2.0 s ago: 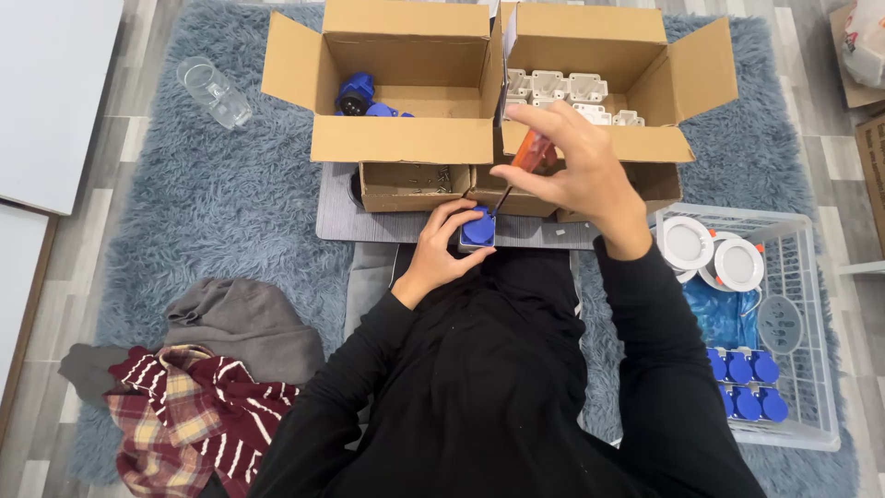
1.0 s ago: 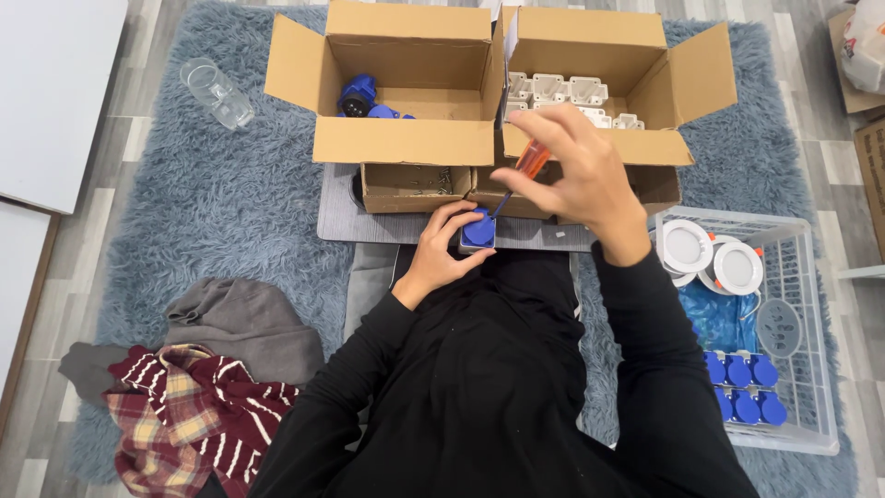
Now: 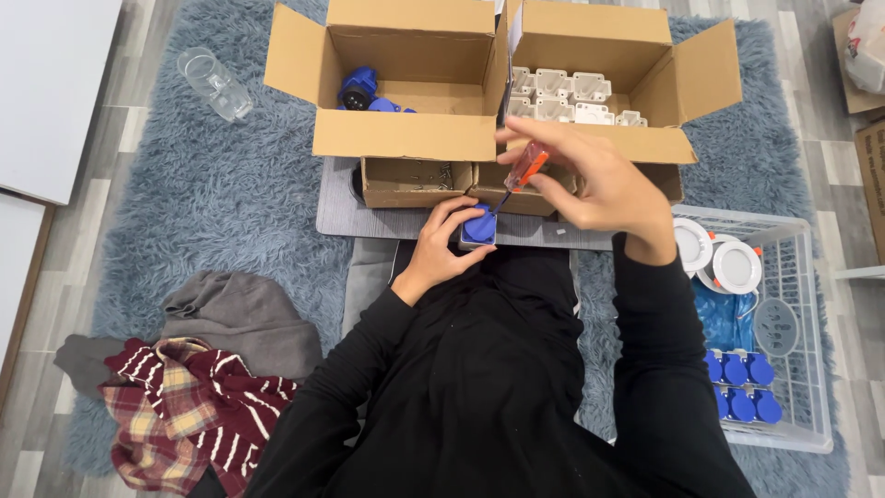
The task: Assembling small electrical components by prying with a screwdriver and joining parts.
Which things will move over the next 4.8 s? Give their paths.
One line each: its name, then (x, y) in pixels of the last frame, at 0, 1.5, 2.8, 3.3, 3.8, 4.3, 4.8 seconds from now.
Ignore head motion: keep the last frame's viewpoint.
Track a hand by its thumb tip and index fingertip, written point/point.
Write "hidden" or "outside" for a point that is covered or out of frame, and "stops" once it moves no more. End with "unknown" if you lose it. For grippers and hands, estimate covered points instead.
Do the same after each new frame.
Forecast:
orange-handled screwdriver: (521, 170) (532, 162) (510, 162) (534, 164) (543, 170) (569, 180) (595, 185)
left hand: (495, 246)/(483, 210) (497, 247)/(484, 212) (438, 189)/(436, 165) (425, 178)/(424, 166) (427, 180)/(428, 173) (458, 207)/(465, 198) (500, 261)/(501, 220)
right hand: (533, 175)/(506, 119) (511, 161)/(534, 113) (518, 160)/(548, 135) (563, 162)/(602, 138) (574, 168)/(617, 146) (589, 175)/(641, 127) (610, 178)/(660, 128)

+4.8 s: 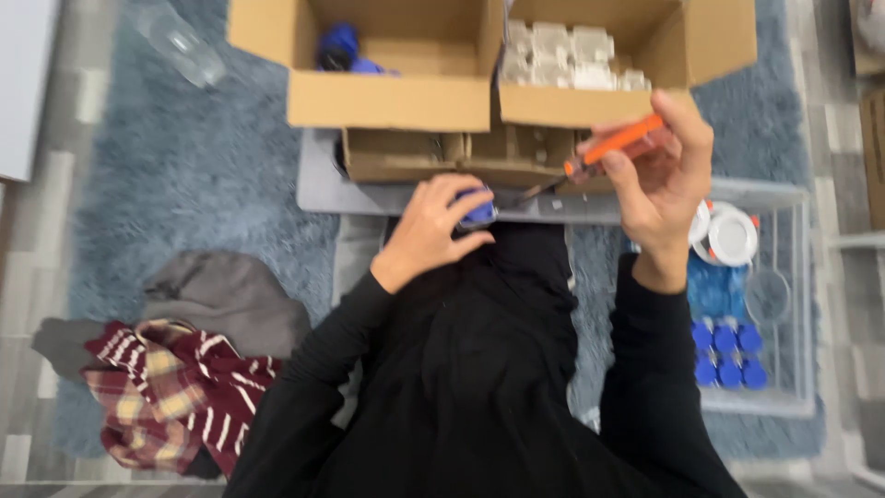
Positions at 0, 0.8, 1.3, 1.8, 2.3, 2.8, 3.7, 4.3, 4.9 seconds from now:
orange-handled screwdriver: (588, 159) (551, 182) (555, 179) (545, 178) (538, 180) (539, 175) (532, 169) (531, 176) (520, 185)
right hand: (604, 151)/(660, 95) (568, 187)/(581, 130) (522, 177)/(566, 120) (536, 190)/(543, 129) (550, 189)/(540, 119) (514, 167)/(531, 116) (503, 163)/(525, 110) (498, 170)/(514, 120) (516, 198)/(508, 155)

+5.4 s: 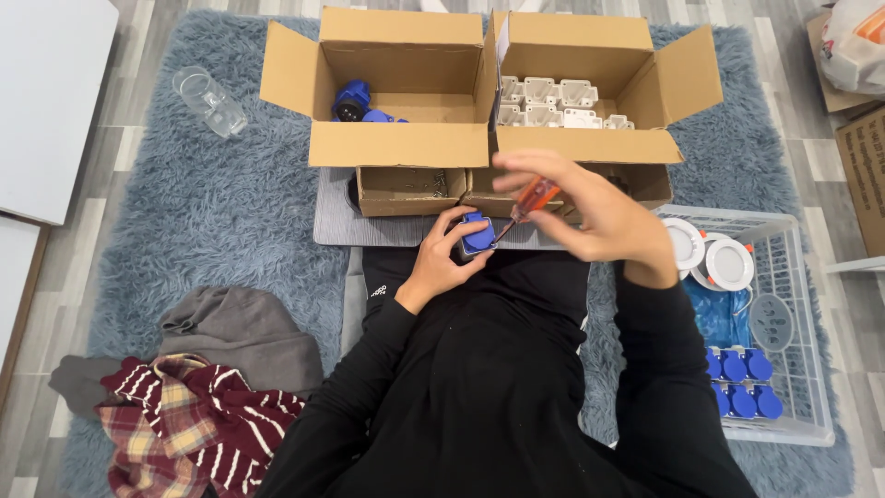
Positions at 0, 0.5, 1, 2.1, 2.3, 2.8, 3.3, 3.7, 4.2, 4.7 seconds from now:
orange-handled screwdriver: (526, 205) (524, 204) (524, 198) (519, 200) (522, 197) (548, 184) (496, 182) (501, 182) (530, 176) (539, 180)
left hand: (490, 252)/(487, 223) (491, 251)/(488, 222) (490, 252)/(487, 222) (489, 249)/(485, 220) (489, 249)/(485, 220) (489, 248)/(485, 219) (495, 245)/(487, 219) (458, 211)/(452, 196) (433, 193)/(422, 171) (430, 186)/(432, 177)
right hand: (528, 210)/(501, 161) (503, 201)/(506, 158) (509, 210)/(511, 162) (517, 209)/(511, 164) (501, 205)/(518, 151) (550, 183)/(603, 126) (484, 190)/(504, 165) (496, 188)/(515, 162) (541, 179)/(577, 153) (566, 182)/(607, 158)

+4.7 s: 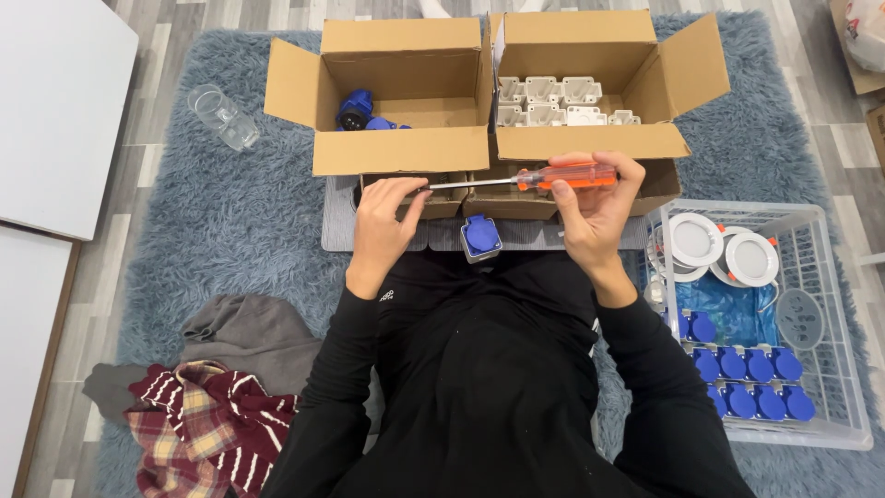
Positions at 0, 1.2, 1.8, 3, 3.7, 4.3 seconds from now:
orange-handled screwdriver: (532, 180) (538, 196) (474, 236) (448, 185) (464, 187) (465, 184)
left hand: (427, 191)/(429, 182) (456, 217)/(455, 200) (478, 251)/(479, 218) (467, 182)/(445, 143) (469, 182)/(476, 146) (473, 176)/(474, 134)
right hand: (559, 180)/(599, 154) (550, 198)/(586, 162) (486, 259)/(513, 202) (464, 256)/(475, 241) stops

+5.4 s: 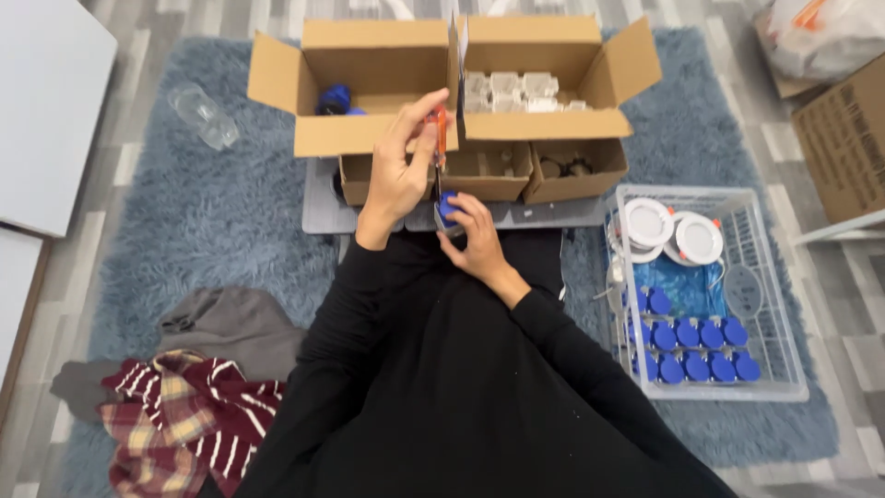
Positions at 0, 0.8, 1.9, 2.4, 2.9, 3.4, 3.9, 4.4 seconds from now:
orange-handled screwdriver: (440, 142) (442, 145) (445, 150) (434, 147) (437, 154) (433, 148) (436, 151) (413, 139)
left hand: (438, 130)/(446, 97) (449, 141)/(453, 106) (446, 142)/(451, 108) (444, 146)/(443, 109) (437, 146)/(445, 112) (451, 152)/(438, 114) (433, 147)/(442, 112) (427, 154)/(406, 98)

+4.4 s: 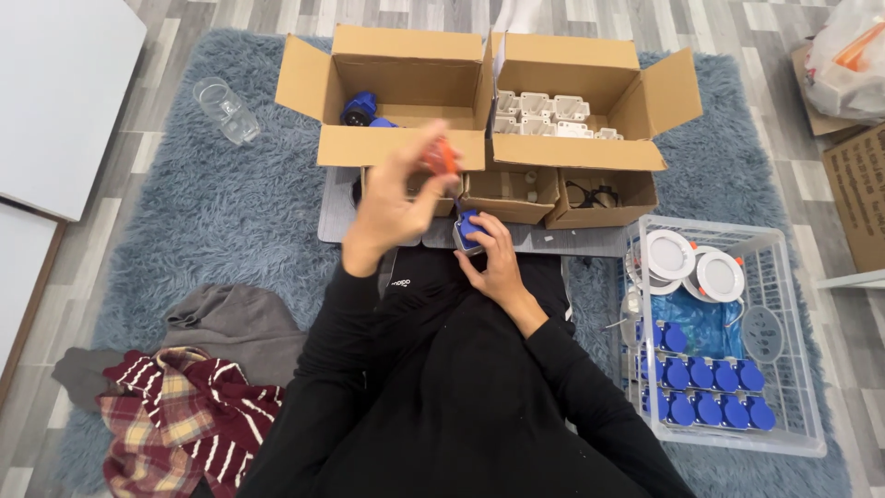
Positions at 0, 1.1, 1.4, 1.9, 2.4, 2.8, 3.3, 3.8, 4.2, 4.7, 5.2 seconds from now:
orange-handled screwdriver: (442, 160) (394, 155) (395, 158) (377, 159) (341, 169) (343, 170) (339, 169) (335, 168) (329, 171) (333, 177) (372, 191)
left hand: (456, 176)/(441, 119) (408, 161)/(376, 118) (408, 165)/(382, 123) (386, 165)/(341, 127) (341, 169)/(253, 150) (345, 169)/(257, 150) (342, 170)/(252, 152) (334, 168)/(242, 154) (326, 169)/(232, 159) (326, 172)/(231, 160) (378, 198)/(291, 157)
right hand: (454, 249)/(466, 233) (453, 249)/(465, 233) (453, 249)/(464, 234) (450, 250)/(462, 234) (461, 225)/(474, 205) (435, 177)/(433, 156) (436, 175)/(427, 168) (438, 182)/(429, 170) (429, 184)/(424, 169) (437, 190)/(439, 177) (455, 210)/(454, 205)

